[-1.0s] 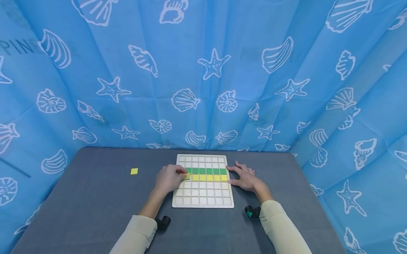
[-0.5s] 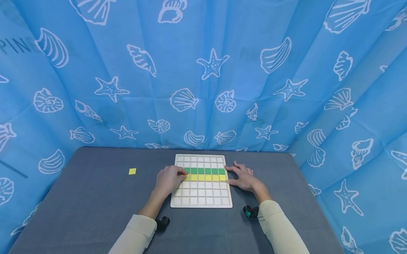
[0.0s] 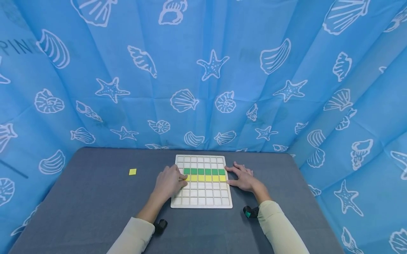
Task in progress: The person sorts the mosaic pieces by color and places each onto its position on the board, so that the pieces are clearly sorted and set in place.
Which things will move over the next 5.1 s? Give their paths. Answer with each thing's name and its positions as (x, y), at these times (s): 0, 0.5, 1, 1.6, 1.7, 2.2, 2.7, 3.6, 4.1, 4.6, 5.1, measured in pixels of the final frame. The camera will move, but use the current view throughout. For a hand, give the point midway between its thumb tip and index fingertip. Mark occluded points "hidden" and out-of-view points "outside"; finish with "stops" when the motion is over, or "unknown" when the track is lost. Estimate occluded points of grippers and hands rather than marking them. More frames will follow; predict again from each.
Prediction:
yellow mosaic tile: (132, 171) (132, 171) (132, 171) hidden hidden hidden (132, 171) (135, 166) (151, 163) (162, 166) (175, 172)
left hand: (191, 180) (192, 166) (183, 162) (166, 161) (163, 161) (148, 163) (136, 169) (138, 167) (153, 162) (164, 163) (178, 170)

